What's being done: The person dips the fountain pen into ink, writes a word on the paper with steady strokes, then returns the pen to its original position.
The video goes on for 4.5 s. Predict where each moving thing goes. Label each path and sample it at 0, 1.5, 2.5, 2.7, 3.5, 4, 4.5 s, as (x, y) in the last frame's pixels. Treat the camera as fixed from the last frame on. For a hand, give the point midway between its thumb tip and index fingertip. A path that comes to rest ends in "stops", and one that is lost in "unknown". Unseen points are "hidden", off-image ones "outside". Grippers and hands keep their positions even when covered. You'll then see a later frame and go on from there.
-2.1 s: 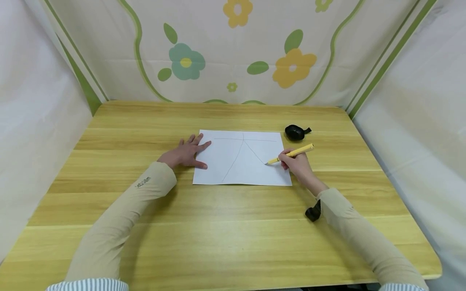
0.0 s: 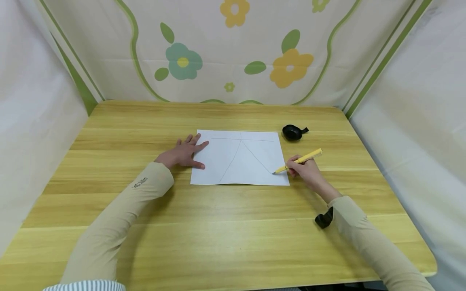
yellow fountain pen: (299, 162) (300, 162) (304, 164) (304, 164) (306, 164) (307, 165) (317, 157)
right hand: (288, 163) (290, 165) (294, 168) (295, 168) (296, 169) (298, 169) (307, 155)

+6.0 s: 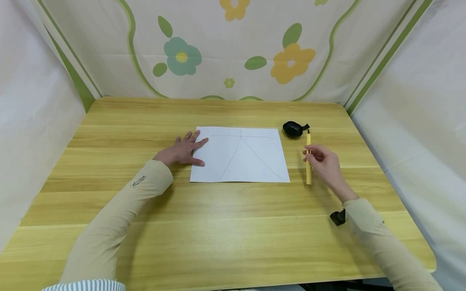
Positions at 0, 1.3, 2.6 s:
yellow fountain pen: (309, 157) (310, 140) (313, 141)
right hand: (308, 150) (310, 133) unknown

